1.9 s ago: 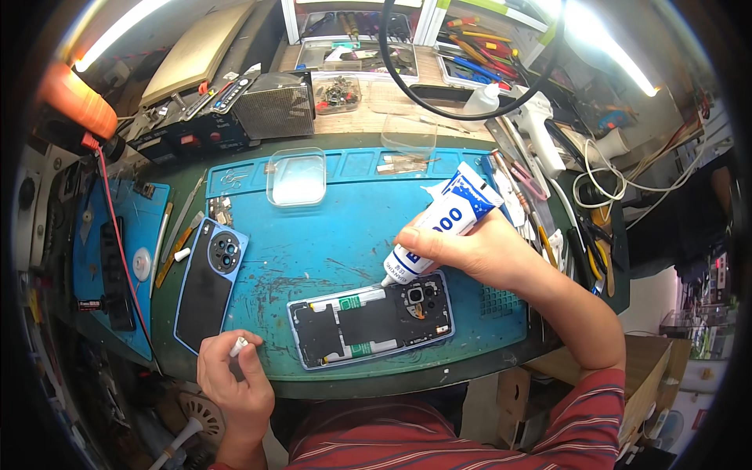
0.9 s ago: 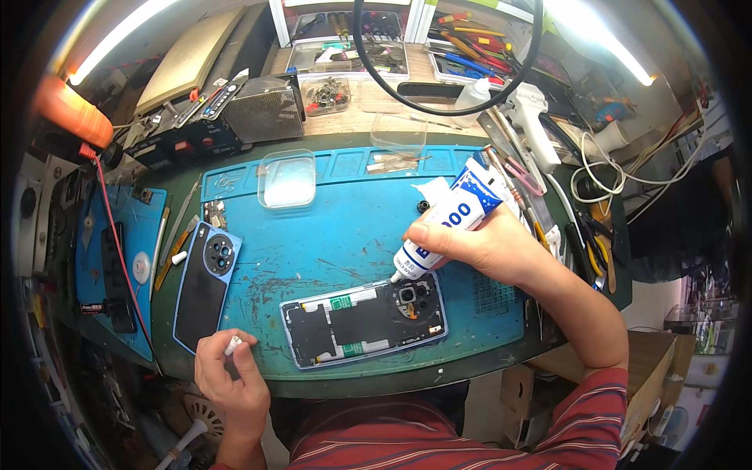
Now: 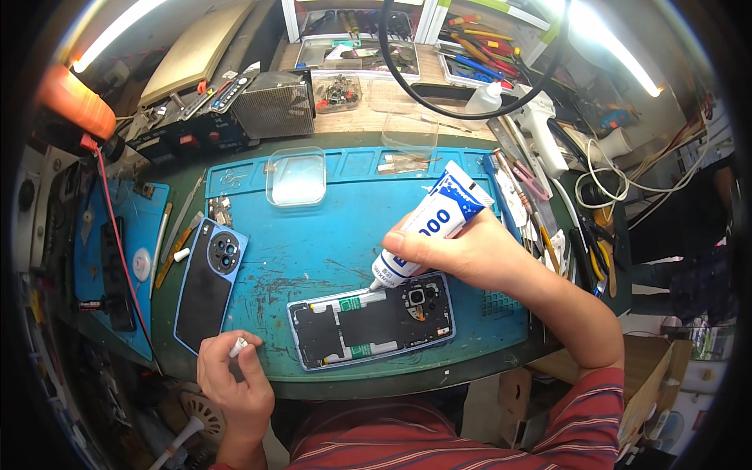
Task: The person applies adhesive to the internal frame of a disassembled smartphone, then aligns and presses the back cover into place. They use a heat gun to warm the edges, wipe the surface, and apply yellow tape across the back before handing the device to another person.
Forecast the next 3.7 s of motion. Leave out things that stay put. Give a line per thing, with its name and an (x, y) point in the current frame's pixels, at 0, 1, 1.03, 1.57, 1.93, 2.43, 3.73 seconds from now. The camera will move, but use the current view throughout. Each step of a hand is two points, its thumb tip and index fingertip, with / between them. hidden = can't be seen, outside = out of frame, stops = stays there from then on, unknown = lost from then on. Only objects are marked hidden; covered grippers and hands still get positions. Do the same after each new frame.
white and blue B-7000 glue tube: (429, 227) (446, 224) (447, 224) (454, 224) (462, 224) (469, 223) (482, 222)
right hand: (388, 248)/(395, 243) (410, 240)/(414, 235) (411, 239)/(414, 236) (420, 234)/(426, 235) (427, 233)/(431, 230) (435, 230)/(438, 231) (451, 230)/(450, 222)

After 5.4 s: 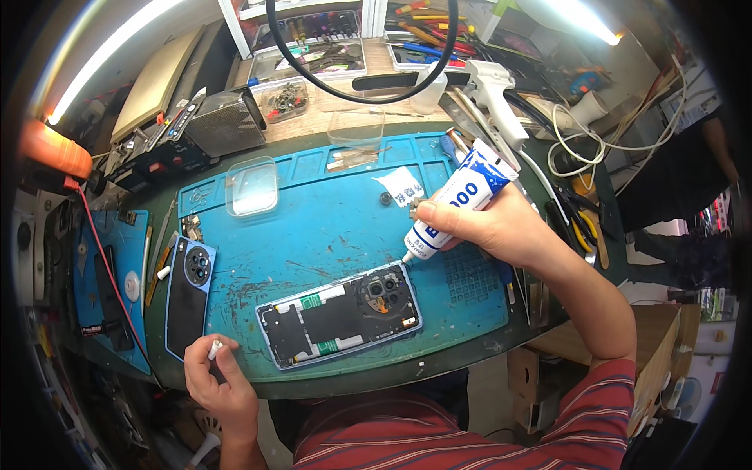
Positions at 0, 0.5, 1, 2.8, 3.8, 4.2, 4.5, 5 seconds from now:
white and blue B-7000 glue tube: (458, 203) (460, 210) (465, 221) (492, 294) (494, 297) (496, 299) (498, 304) (500, 308)
right hand: (420, 217)/(426, 206) (426, 221)/(433, 222) (430, 235)/(439, 236) (464, 288)/(457, 272) (465, 294)/(458, 282) (466, 296)/(459, 286) (469, 302)/(459, 293) (468, 308)/(460, 299)

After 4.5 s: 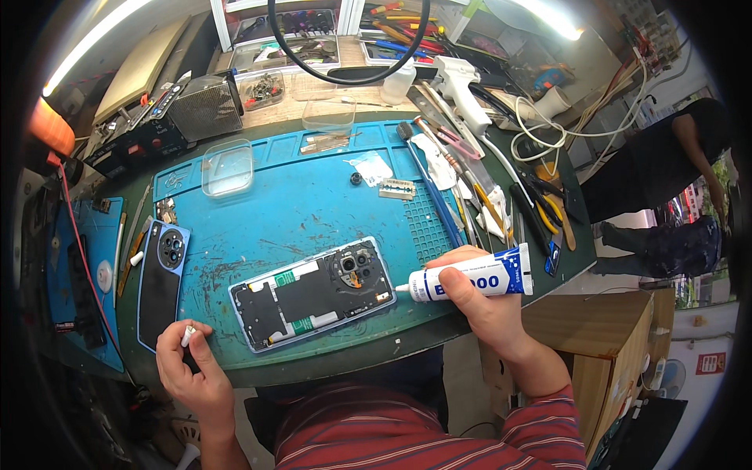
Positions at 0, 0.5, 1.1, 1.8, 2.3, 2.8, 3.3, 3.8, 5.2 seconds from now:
white and blue B-7000 glue tube: (470, 277) (472, 282) (459, 308) (319, 407) (316, 404) (322, 403) (327, 401) (332, 400) (352, 392)
left hand: (192, 331)/(190, 328) (192, 331)/(190, 328) (192, 331)/(190, 328) (213, 331)/(202, 329) (214, 332)/(202, 328) (212, 332)/(201, 329) (211, 331)/(201, 328) (209, 331)/(201, 329) (202, 330)/(196, 328)
right hand: (441, 276)/(431, 269) (440, 283)/(432, 275) (424, 323)/(418, 301) (294, 401)/(295, 379) (294, 396)/(294, 373) (299, 395)/(299, 373) (304, 392)/(304, 369) (310, 390)/(309, 368) (327, 384)/(331, 360)

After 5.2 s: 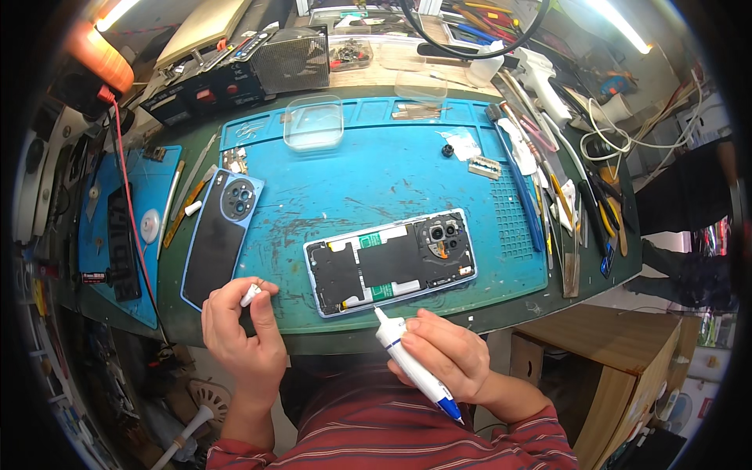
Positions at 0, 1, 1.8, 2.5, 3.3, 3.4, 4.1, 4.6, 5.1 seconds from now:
white and blue B-7000 glue tube: (417, 368) (431, 363) (450, 357) (460, 354) (469, 351) (470, 351) (481, 345) (488, 342) (494, 339)
small white glue cap: (250, 295) (247, 294) (244, 294) (241, 293) (239, 292) stops
left hand: (261, 289)/(253, 286) (255, 290)/(247, 282) (253, 288)/(248, 282) (251, 288)/(245, 281) (247, 287)/(241, 280) stops
right hand: (390, 357)/(402, 332) (403, 354)/(422, 330) (423, 345)/(441, 322) (432, 344)/(451, 319) (441, 341)/(462, 317) (442, 339)/(464, 315) (454, 333)/(477, 310) (461, 330)/(486, 309) (466, 326)/(492, 305)

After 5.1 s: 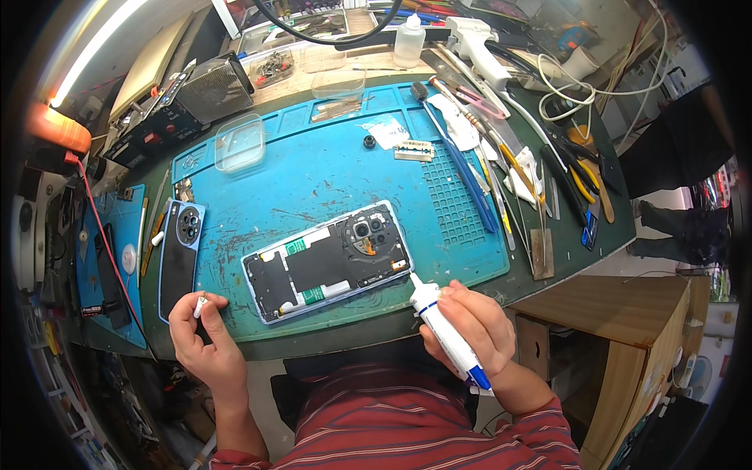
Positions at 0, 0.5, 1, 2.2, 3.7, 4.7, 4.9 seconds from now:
white and blue B-7000 glue tube: (449, 335) (615, 206) (535, 356) (497, 341) (528, 353) (524, 373) (516, 386)
small white glue cap: (200, 307) (197, 316) (415, 358) (450, 349) (448, 355) (463, 357) hidden
left hand: (205, 302)/(202, 296) (215, 301)/(205, 290) (411, 358)/(421, 339) (445, 346)/(451, 327) (434, 345)/(440, 333) (458, 324)/(458, 332) (442, 357)/(437, 360)
right hand: (420, 322)/(439, 298) (629, 208)/(604, 175) (546, 345)/(532, 333) (504, 334)/(485, 319) (496, 360)/(504, 327) (475, 384)/(509, 348) (464, 393)/(500, 360)

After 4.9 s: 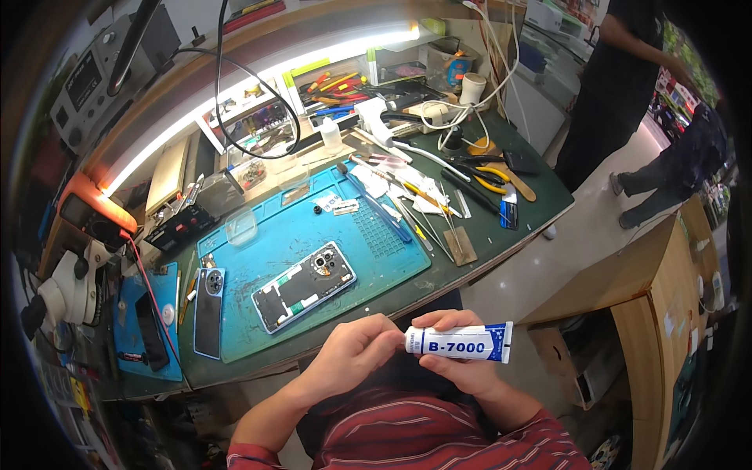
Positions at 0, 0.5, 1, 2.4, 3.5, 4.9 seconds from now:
white and blue B-7000 glue tube: (458, 344) (424, 326) (324, 175) (279, 132) stops
light blue phone back cover: (208, 313) (208, 313) (208, 313) (298, 396) (298, 379) (297, 287)
left hand: (397, 340)/(397, 345) (363, 351)/(366, 344) (214, 386)/(208, 383) (271, 411)/(279, 394) (284, 451)/(291, 393) (286, 348)/(266, 303)
right hand: (419, 362)/(436, 326) (415, 335)/(396, 316) (312, 202)/(338, 172) (369, 410)/(333, 349) (368, 426)/(331, 388) (349, 299)/(316, 241)

